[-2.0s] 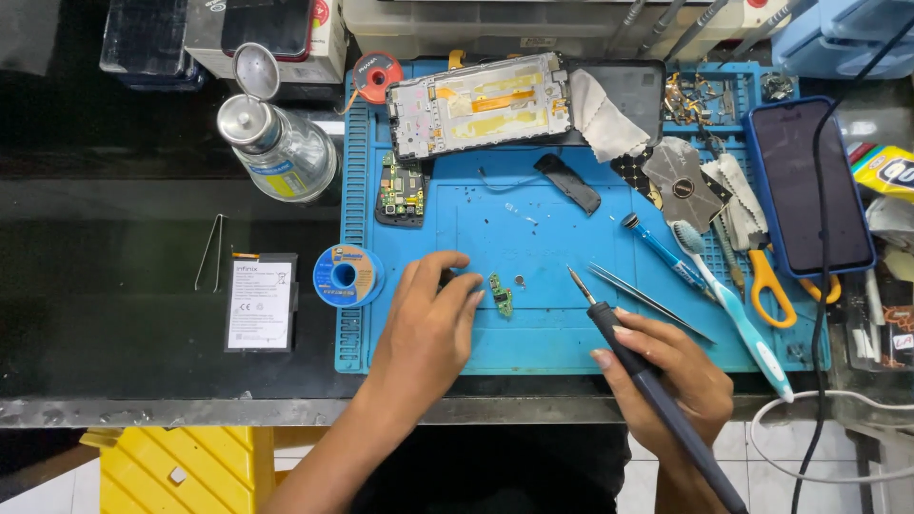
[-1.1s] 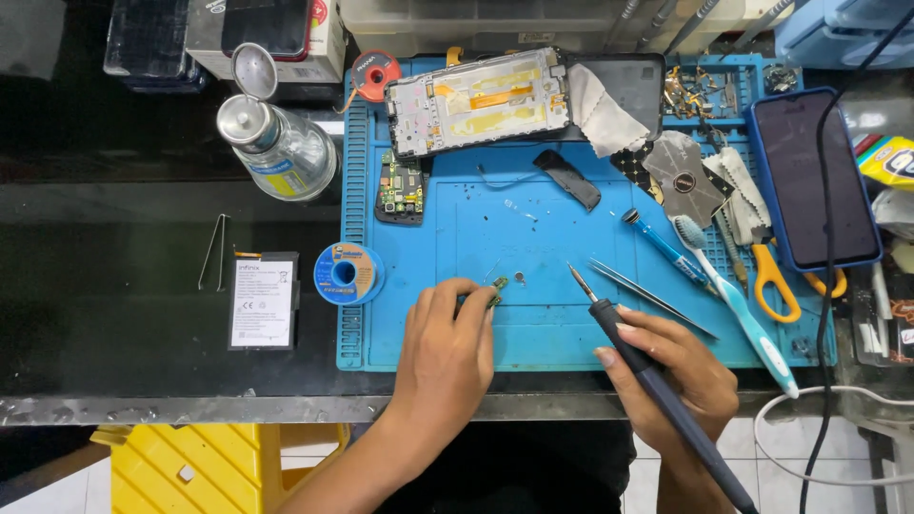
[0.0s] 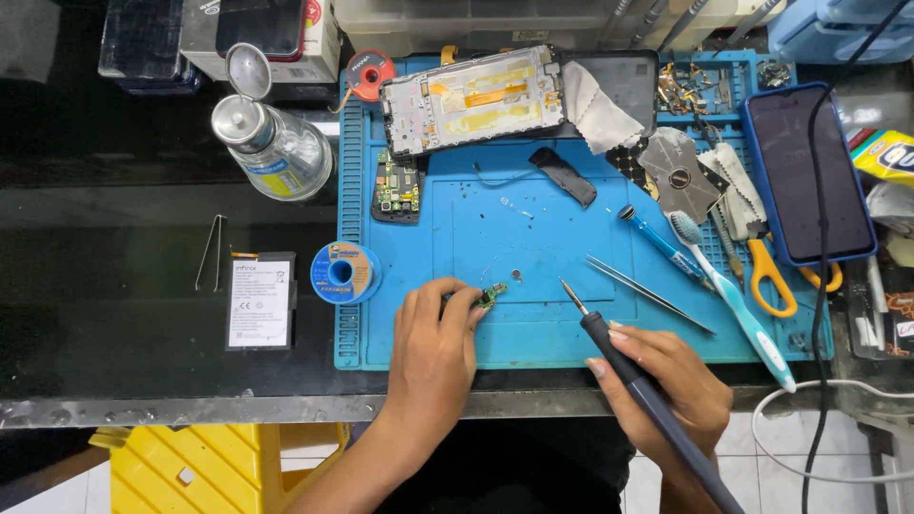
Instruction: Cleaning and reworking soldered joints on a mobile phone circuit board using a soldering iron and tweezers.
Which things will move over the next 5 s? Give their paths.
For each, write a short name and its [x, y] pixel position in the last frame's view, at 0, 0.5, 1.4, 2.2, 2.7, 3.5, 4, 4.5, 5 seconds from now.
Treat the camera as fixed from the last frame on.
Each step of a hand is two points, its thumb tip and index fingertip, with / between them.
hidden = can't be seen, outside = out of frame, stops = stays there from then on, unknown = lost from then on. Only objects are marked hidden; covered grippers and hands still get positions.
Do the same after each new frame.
dark-handled soldering iron: [650, 400] [658, 395] [676, 352] [685, 16] outside outside outside [675, 341] [638, 373]
straight metal tweezers: [650, 294] [650, 294] [642, 288] outside outside outside outside [600, 270] [586, 315]
small green circuit board: [490, 296] [523, 299] stops
left hand: [477, 308]/[475, 294] [508, 311]/[504, 302] [510, 314]/[505, 293] [474, 345]/[469, 325] [472, 342]/[465, 322] [468, 342]/[463, 324] [470, 342]/[463, 325] [486, 338]/[477, 318] [509, 309]/[503, 290]
right hand: [589, 361]/[616, 339] [598, 355]/[624, 333] [650, 305]/[649, 293] outside outside outside outside [625, 293]/[638, 291] [601, 335]/[612, 334]

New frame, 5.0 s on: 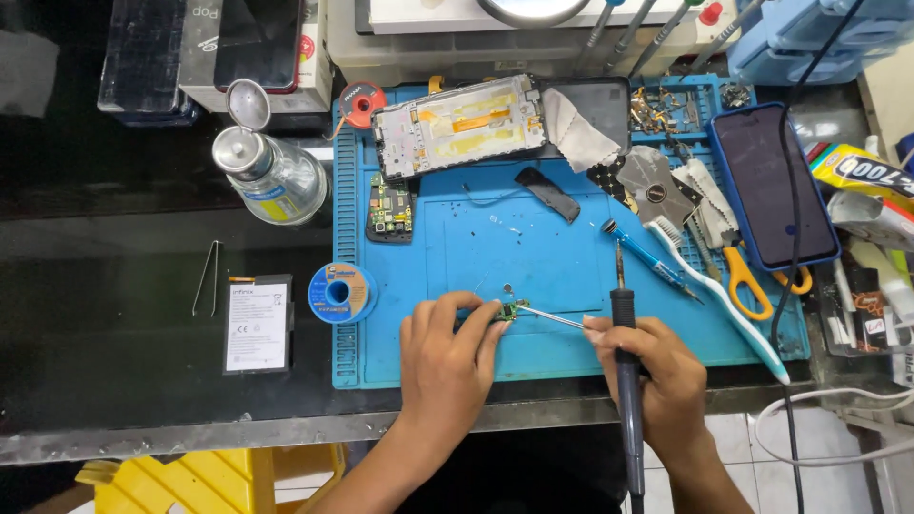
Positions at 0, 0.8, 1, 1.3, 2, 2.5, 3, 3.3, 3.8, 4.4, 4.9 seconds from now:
dark-handled soldering iron: [628, 378] [622, 381] [623, 381] [620, 381] [626, 382] [623, 379] [653, 216] [577, 23] outside outside [606, 30]
straight metal tweezers: [577, 326] [571, 324] [573, 325] [572, 322] [581, 321] [579, 320] [583, 112] outside outside outside outside
right hand: [591, 344]/[602, 343] [585, 343]/[595, 339] [586, 343]/[597, 341] [585, 340]/[596, 341] [593, 338]/[601, 338] [591, 339]/[600, 336] [609, 141]/[640, 144] outside outside outside outside

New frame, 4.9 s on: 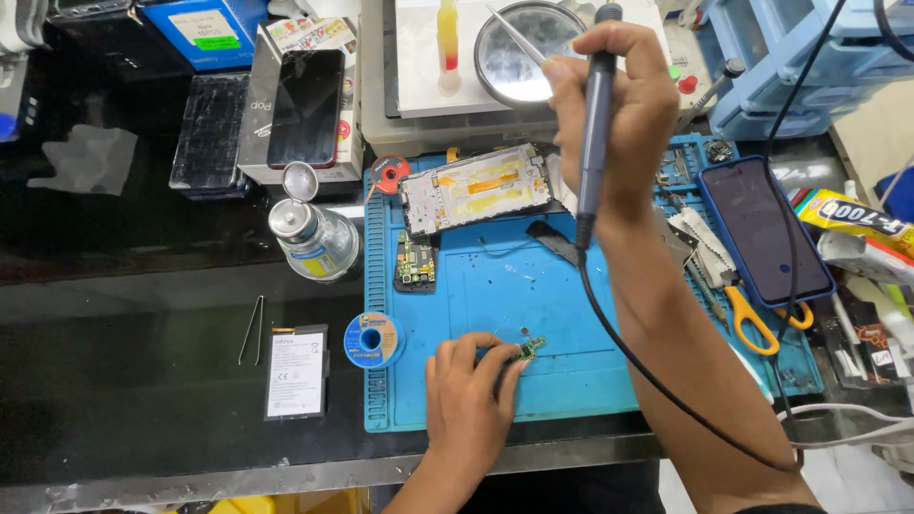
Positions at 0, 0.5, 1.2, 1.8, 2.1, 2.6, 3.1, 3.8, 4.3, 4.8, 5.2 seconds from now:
dark-handled soldering iron: [597, 114] [600, 88] [580, 88] [639, 113] [687, 338] [658, 419] [649, 419] [648, 420] [647, 421] [683, 398] [707, 416]
straight metal tweezers: [534, 53] [512, 49] [502, 45] [542, 45] [580, 265] [592, 363] [590, 362] [589, 361] [589, 362] [634, 336] [637, 339]
right hand: [547, 62]/[578, 52] [528, 51]/[561, 39] [516, 41]/[551, 27] [566, 50]/[609, 35] [610, 267]/[648, 260] [610, 386]/[626, 382] [605, 388]/[619, 383] [603, 389]/[619, 384] [604, 390]/[617, 388] [640, 364]/[656, 363] [662, 386]/[678, 348]

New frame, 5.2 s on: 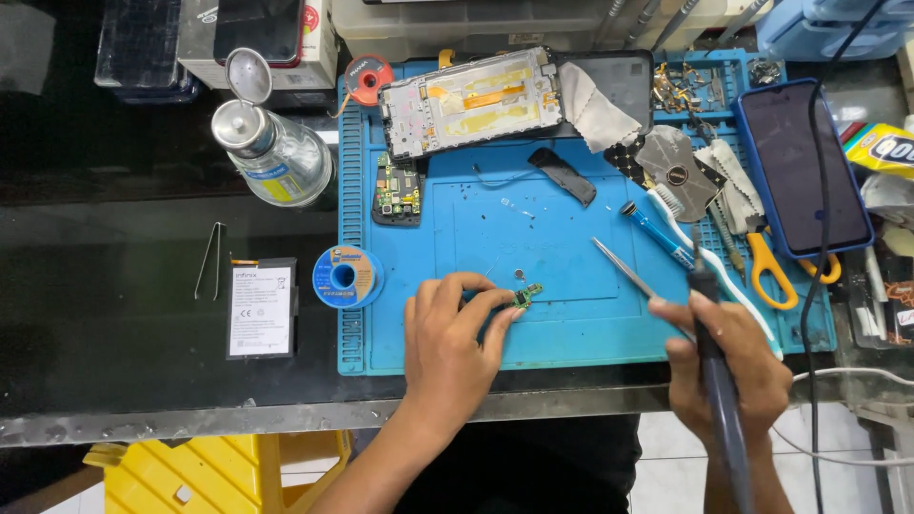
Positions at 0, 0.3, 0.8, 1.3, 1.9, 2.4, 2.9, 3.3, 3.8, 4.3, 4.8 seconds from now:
dark-handled soldering iron: [718, 378] [633, 405] [622, 401] stops
right hand: [670, 344]/[693, 302] [585, 372]/[602, 347] [572, 368]/[589, 346] stops

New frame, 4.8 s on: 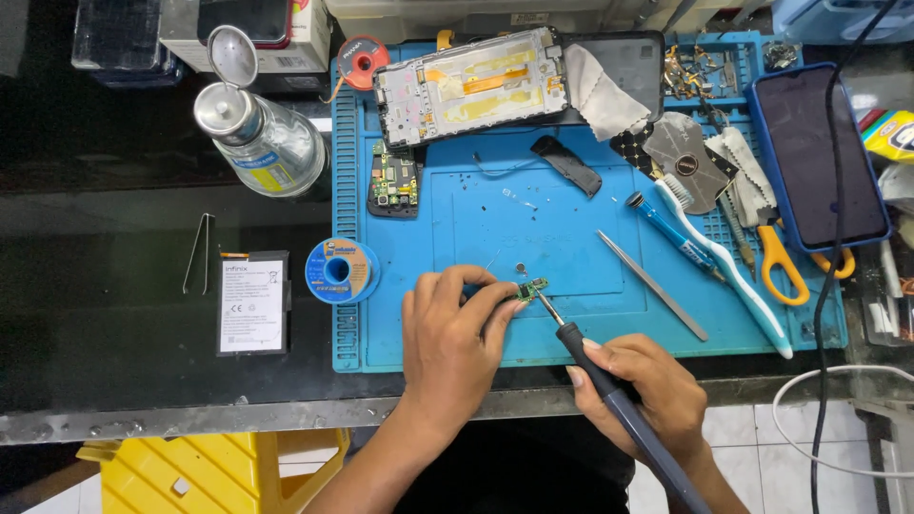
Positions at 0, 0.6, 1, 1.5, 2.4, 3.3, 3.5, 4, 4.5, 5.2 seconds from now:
dark-handled soldering iron: [621, 404] [620, 404] [618, 402] [616, 400] [638, 400] [646, 400] [649, 402] [651, 405] [648, 403] [656, 400]
left hand: [518, 301]/[514, 288] [513, 296]/[503, 278] [489, 287]/[484, 270] [480, 271]/[484, 278] [463, 283]/[483, 291] [485, 267]/[491, 289] [469, 272]/[487, 282] [500, 305]/[524, 293] [517, 293]/[518, 295] [505, 288]/[514, 276]
right hand: [571, 369]/[591, 348] [570, 371]/[589, 347] [569, 370]/[590, 347] [567, 368]/[590, 346] [588, 367]/[605, 344] [594, 365]/[612, 340] [597, 366]/[615, 341] [597, 370]/[615, 344] [592, 365]/[611, 340] [601, 364]/[620, 340]

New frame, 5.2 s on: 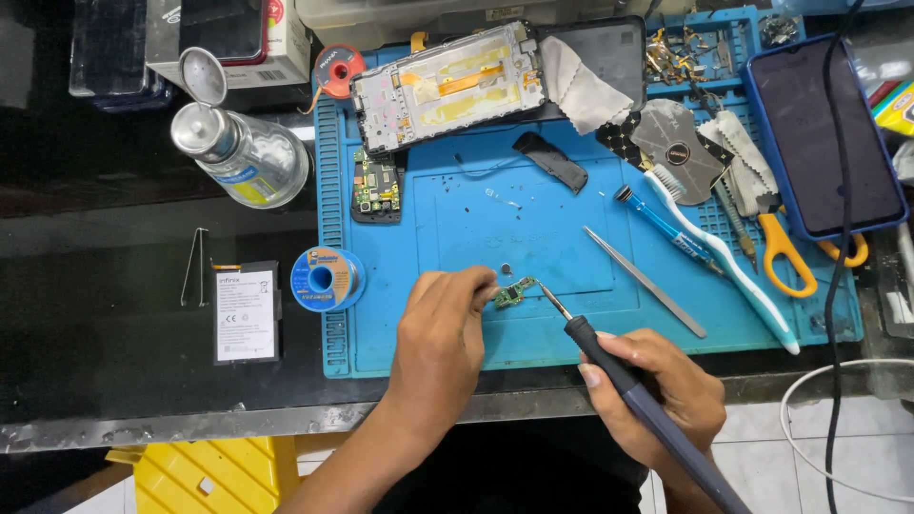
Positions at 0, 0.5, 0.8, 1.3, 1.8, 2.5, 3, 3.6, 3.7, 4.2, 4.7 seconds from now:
dark-handled soldering iron: [641, 401] [630, 403] [620, 402] [618, 402] stops
left hand: [485, 289]/[493, 278] [484, 285]/[498, 285] [485, 285]/[496, 290] [487, 283]/[496, 289] [489, 284]/[499, 288] [489, 284]/[499, 288] [490, 283]/[502, 284] [491, 283]/[500, 284] [490, 284]/[500, 283] [486, 283]/[498, 284] [496, 296]/[502, 302]
right hand: [585, 364]/[603, 340] [575, 366]/[595, 339] [566, 368]/[587, 345] [563, 368]/[581, 346] stops

